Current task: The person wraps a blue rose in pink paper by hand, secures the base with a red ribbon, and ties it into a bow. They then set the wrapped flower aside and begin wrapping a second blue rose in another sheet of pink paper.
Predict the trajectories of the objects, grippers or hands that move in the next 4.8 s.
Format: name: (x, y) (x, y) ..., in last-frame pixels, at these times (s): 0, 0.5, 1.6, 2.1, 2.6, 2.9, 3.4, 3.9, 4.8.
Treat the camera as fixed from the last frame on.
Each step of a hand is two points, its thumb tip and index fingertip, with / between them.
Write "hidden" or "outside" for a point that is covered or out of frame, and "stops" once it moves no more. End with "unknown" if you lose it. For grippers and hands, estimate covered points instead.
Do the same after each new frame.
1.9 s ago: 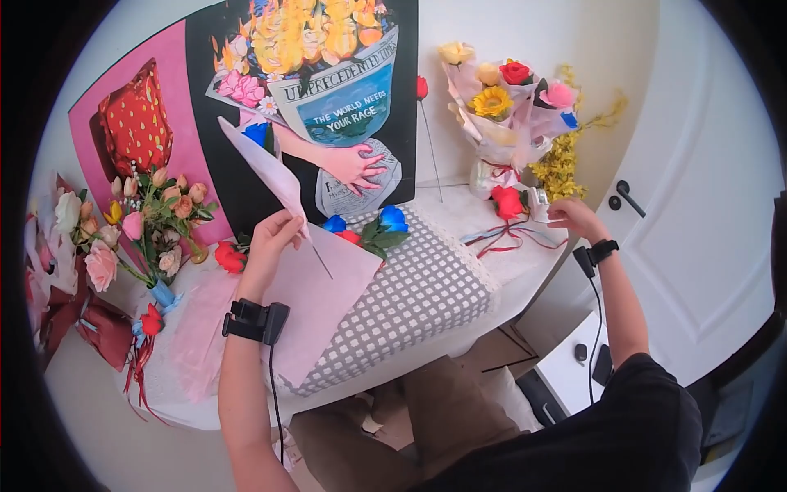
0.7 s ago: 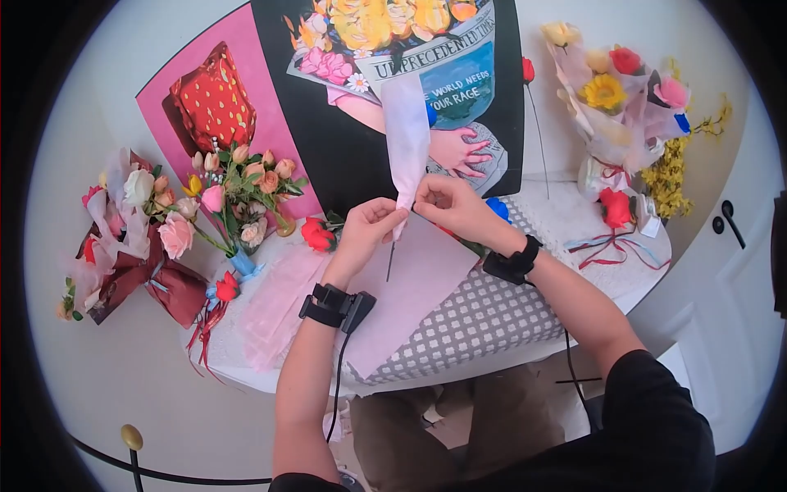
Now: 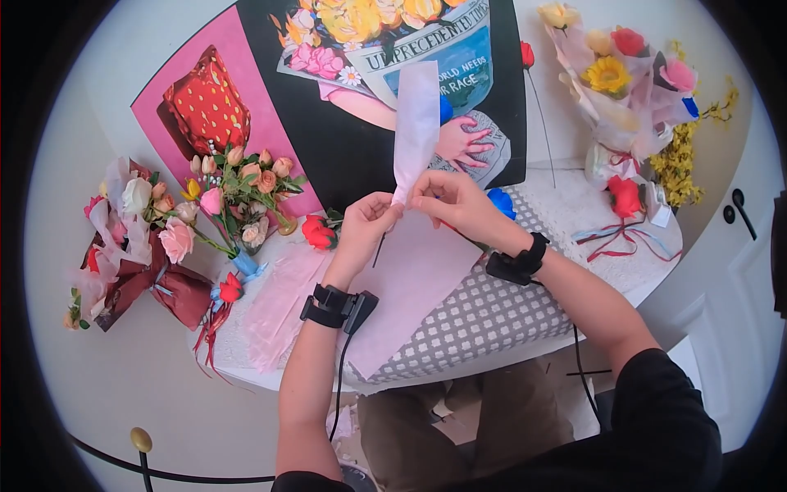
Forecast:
blue rose wrapped in pink paper: (416, 133) (419, 137) (422, 138) (426, 138) (428, 139) (426, 139) (416, 138) (409, 134) (435, 131)
right hand: (416, 203)/(419, 209) (417, 203)/(423, 205) (418, 212)/(423, 209) (422, 213)/(426, 211) (424, 211)/(431, 210) (424, 213)/(431, 212) (420, 209)/(426, 207) (417, 208)/(418, 208) (429, 200)/(431, 196)

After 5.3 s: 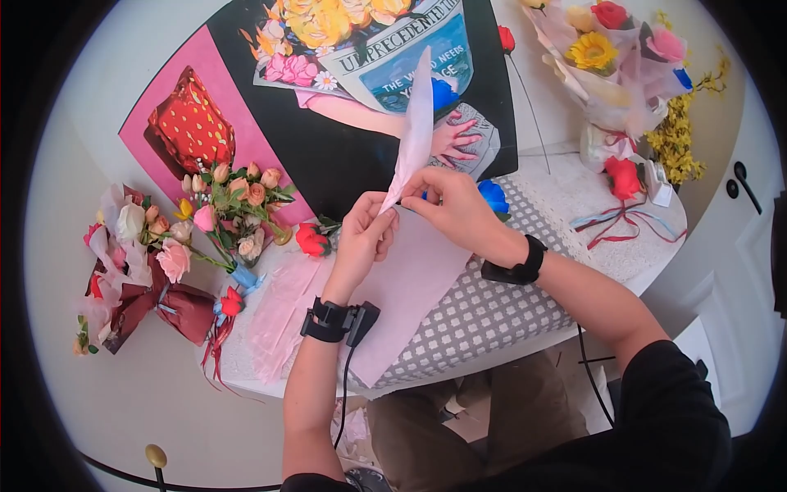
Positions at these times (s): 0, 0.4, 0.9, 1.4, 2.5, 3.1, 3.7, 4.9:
blue rose wrapped in pink paper: (418, 132) (424, 126) (428, 131) (420, 125) (414, 114) (419, 119) (420, 123) (308, 175)
left hand: (392, 209)/(397, 200) (387, 203)/(405, 203) (388, 205)/(392, 223) (383, 205)/(389, 225) (390, 215)/(383, 238) (385, 208)/(404, 226) (388, 207)/(412, 222) (385, 209)/(402, 207)
right hand: (412, 202)/(413, 196) (407, 199)/(414, 190) (409, 200)/(422, 191) (404, 192)/(414, 180) (402, 199)/(395, 210) (404, 194)/(393, 203) (404, 196)/(395, 201) (412, 221)/(423, 209)

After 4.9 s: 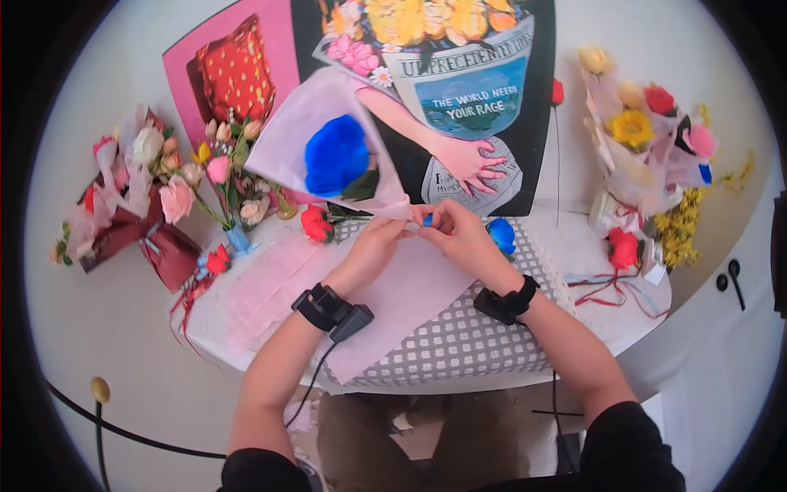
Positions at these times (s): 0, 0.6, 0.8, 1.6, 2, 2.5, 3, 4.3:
blue rose wrapped in pink paper: (341, 160) (379, 129) (382, 142) (434, 121) (433, 109) (472, 101) (441, 105) (408, 128)
pink paper sheet: (393, 293) (393, 293) (393, 293) (352, 256) (375, 285) stops
red ribbon: hidden hidden hidden (444, 292) (459, 289) (426, 175) (410, 212) (394, 202)
left hand: (404, 216)/(421, 219) (396, 206)/(420, 209) (403, 211)/(426, 206) (396, 289)/(427, 242) (426, 301)/(440, 288) (390, 156)/(395, 157) (415, 178)/(422, 178) (390, 179)/(394, 193)
right hand: (425, 235)/(438, 227) (413, 242)/(412, 241) (410, 237)/(408, 239) (448, 192)/(442, 191) (455, 191)/(450, 191) (468, 184)/(463, 190) (450, 192)/(439, 198) (435, 203)/(428, 210)

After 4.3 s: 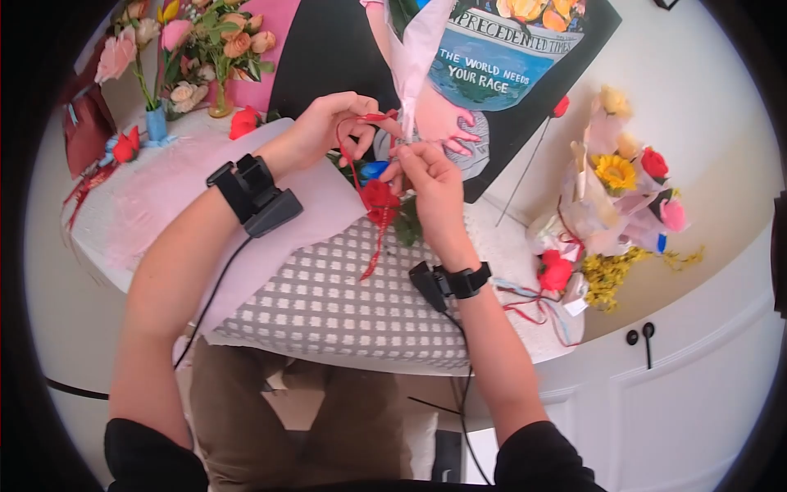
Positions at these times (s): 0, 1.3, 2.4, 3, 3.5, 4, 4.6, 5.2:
blue rose wrapped in pink paper: (416, 55) (398, 44) (408, 40) (441, 53) (470, 75) (466, 69) (490, 92) (473, 60)
red ribbon: (354, 129) (374, 200) (400, 147) (410, 141) (419, 140) (397, 133) (414, 133) (415, 123)
left hand: (365, 99)/(362, 118) (384, 131)/(399, 132) (396, 138)/(407, 137) (400, 144)/(415, 141) (405, 140)/(418, 142) (397, 129)/(410, 133) (410, 136)/(411, 148) (399, 109)/(408, 125)
right hand: (403, 148)/(390, 153) (400, 152)/(396, 141) (417, 147)/(427, 134) (449, 140)/(451, 122) (478, 137)/(469, 129) (432, 141)/(425, 147) (444, 138)/(430, 143) (467, 140)/(456, 146)

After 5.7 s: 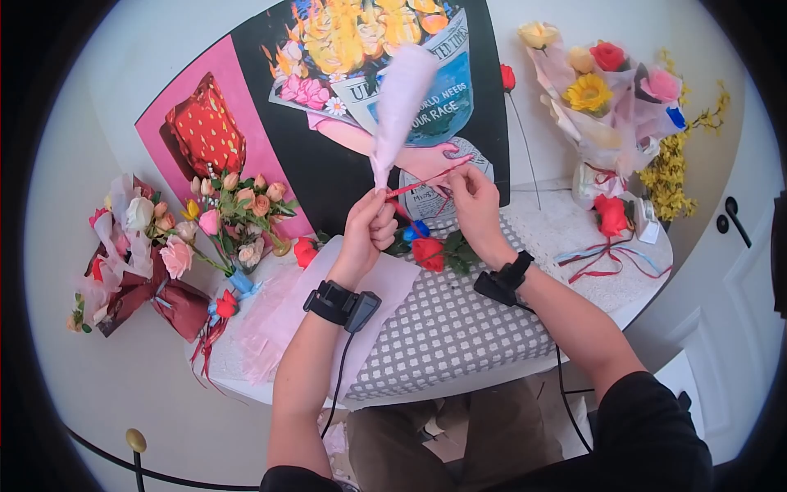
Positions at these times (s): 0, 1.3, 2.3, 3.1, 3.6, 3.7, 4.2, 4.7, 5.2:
blue rose wrapped in pink paper: (396, 117) (443, 131) (447, 137) (461, 153) (467, 155) (468, 160) (459, 149) (444, 134) (448, 130)
red ribbon: (403, 192) (407, 212) (408, 214) (406, 209) (406, 210) (404, 210) stops
left hand: (378, 189)/(387, 198) (400, 201)/(418, 188) (401, 200)/(405, 210) (404, 210)/(405, 199) (406, 206)/(405, 199) (399, 201)/(404, 200) (392, 192)/(403, 204) (388, 193)/(398, 208) (393, 195)/(406, 211)
right hand: (453, 173)/(450, 181) (411, 214)/(407, 203) (415, 211)/(408, 217) (419, 207)/(409, 212) (421, 205)/(411, 210) (420, 207)/(410, 213) (417, 214)/(414, 217) (419, 211)/(406, 215) (416, 202)/(409, 220)

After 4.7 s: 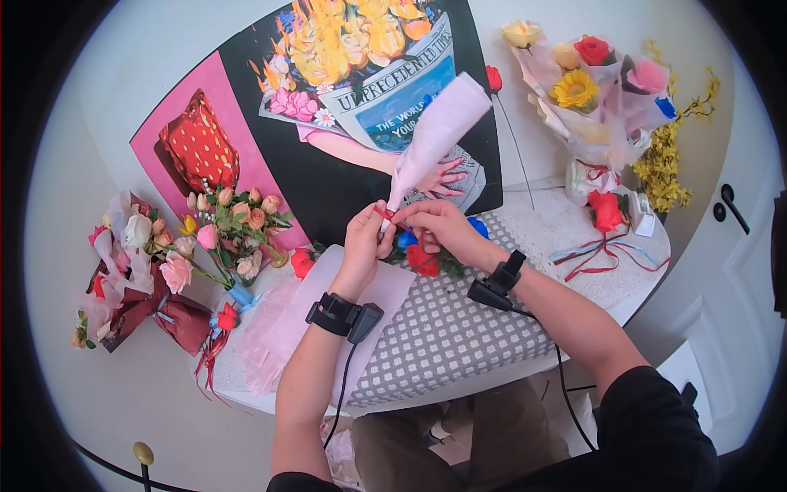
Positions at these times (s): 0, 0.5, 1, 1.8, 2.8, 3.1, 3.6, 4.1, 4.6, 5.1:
blue rose wrapped in pink paper: (432, 140) (434, 136) (442, 147) (441, 137) (456, 153) (452, 153) (466, 163) (466, 156) (436, 139) (462, 161)
left hand: (379, 202)/(389, 216) (384, 203)/(398, 219) (385, 204)/(397, 218) (387, 207)/(401, 211) (396, 210)/(406, 222) (394, 210)/(403, 219) (395, 210)/(408, 215) (391, 207)/(407, 224) (388, 207)/(400, 225) (394, 209)/(405, 217)
right hand: (410, 218)/(397, 223) (406, 209)/(401, 227) (405, 208)/(401, 223) (404, 215)/(402, 216) (408, 216)/(415, 207) (406, 216)/(405, 214) (407, 210)/(400, 215) (412, 207)/(408, 214) (408, 204)/(405, 211) (414, 198)/(413, 216)

